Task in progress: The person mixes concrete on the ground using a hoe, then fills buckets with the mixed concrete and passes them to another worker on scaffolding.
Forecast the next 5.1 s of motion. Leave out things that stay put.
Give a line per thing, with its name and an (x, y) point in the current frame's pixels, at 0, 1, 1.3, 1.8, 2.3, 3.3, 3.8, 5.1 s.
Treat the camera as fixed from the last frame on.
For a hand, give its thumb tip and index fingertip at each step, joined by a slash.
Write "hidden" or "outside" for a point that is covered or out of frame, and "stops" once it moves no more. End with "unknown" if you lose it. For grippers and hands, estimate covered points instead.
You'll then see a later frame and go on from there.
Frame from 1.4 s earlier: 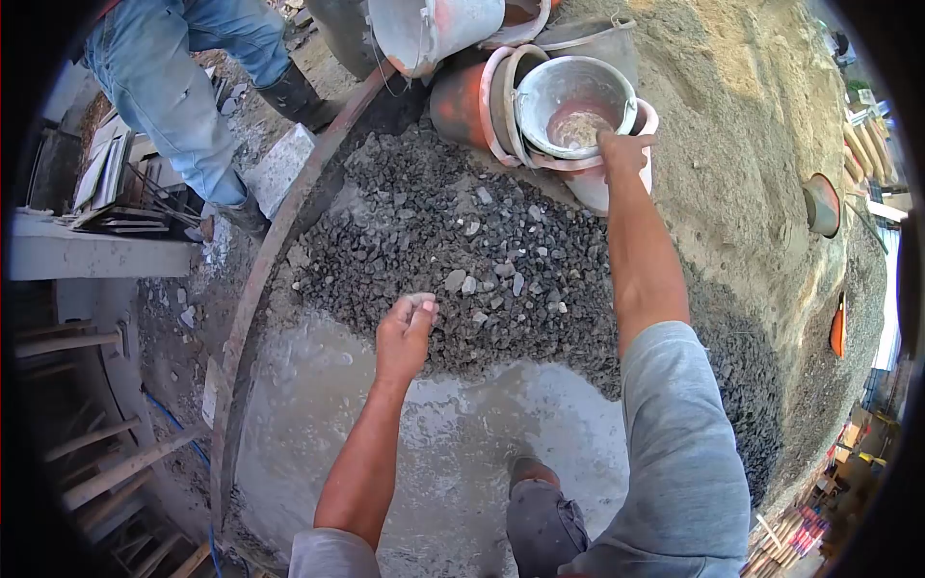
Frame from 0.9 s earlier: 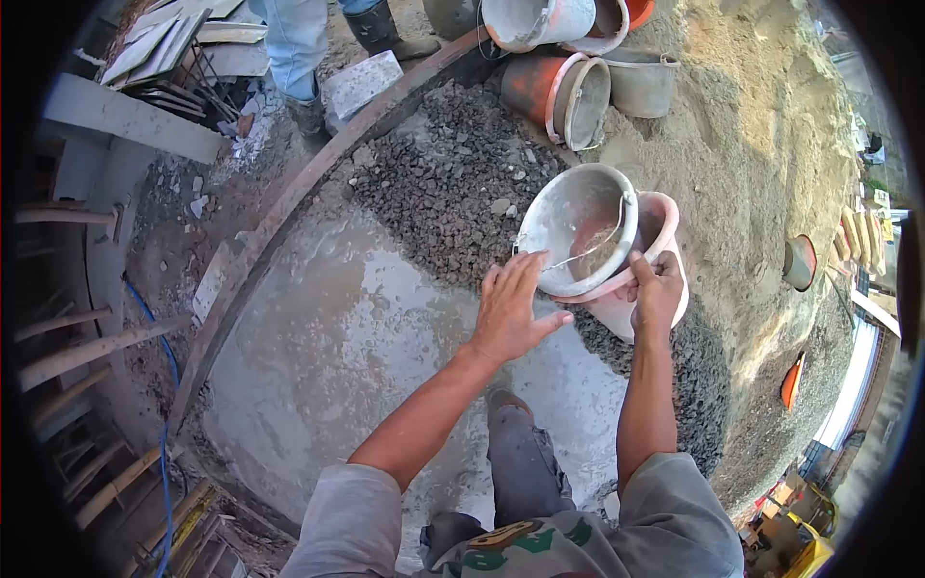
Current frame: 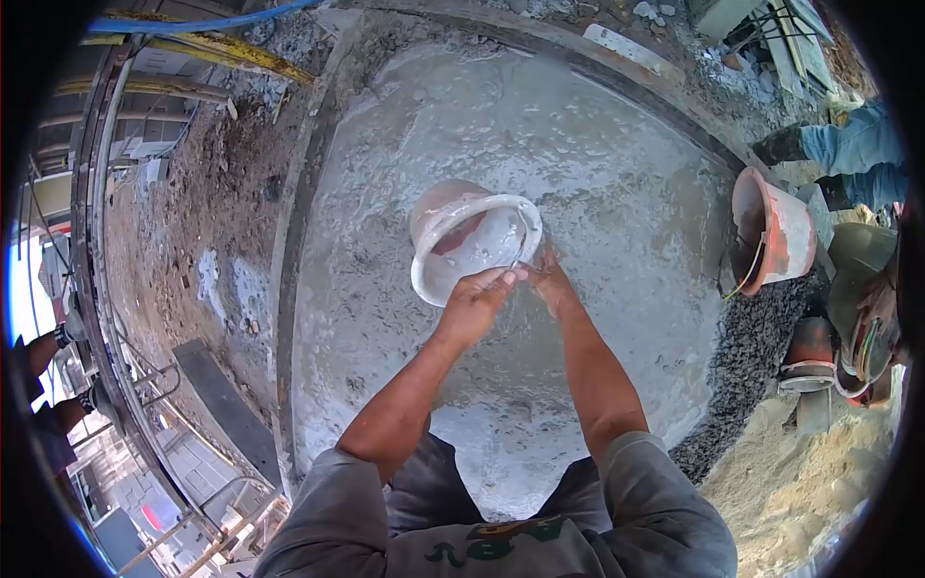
white cement-stained bucket: (471, 243) (414, 315) (232, 403) hidden hidden hidden hidden hidden
red bucket with white patches: (773, 231) (773, 231) (773, 231) (773, 231) (773, 231) (689, 189) (451, 274) (64, 445)
left hand: (512, 271)/(523, 273) (372, 332)/(383, 351) (211, 380)/(226, 387) unknown
right hand: (523, 263)/(556, 248) (458, 328)/(464, 302) (347, 381)/(365, 354) (526, 393)/(551, 364) (635, 523)/(649, 508) (692, 259)/(722, 227) (475, 335)/(486, 316) (604, 429)/(618, 417)

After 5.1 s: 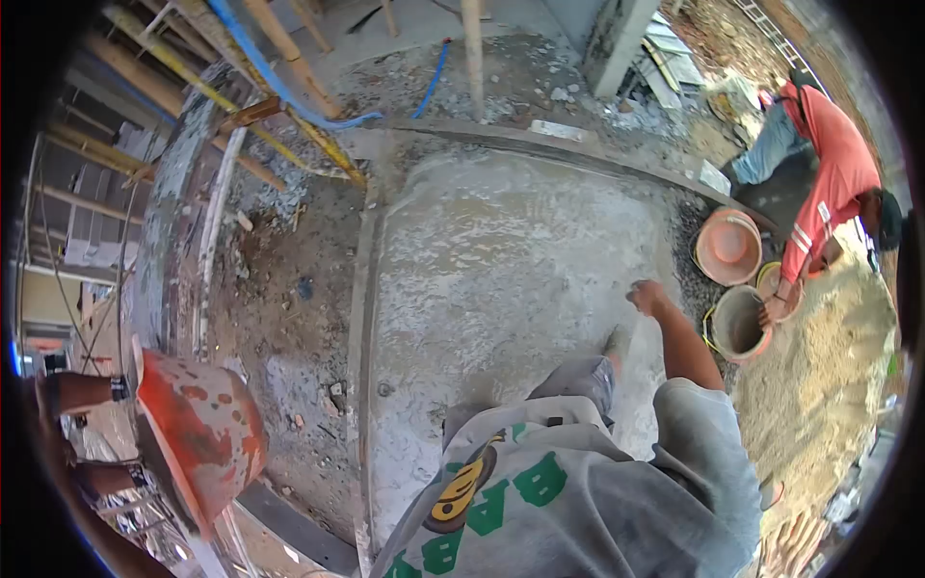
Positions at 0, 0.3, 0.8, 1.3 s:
orange bucket with wire handle: (728, 246) (728, 246) (728, 247) (650, 219)
right hand: (630, 300)/(634, 296) (632, 334)/(632, 326) (754, 255)/(763, 251) (679, 233)/(681, 220)

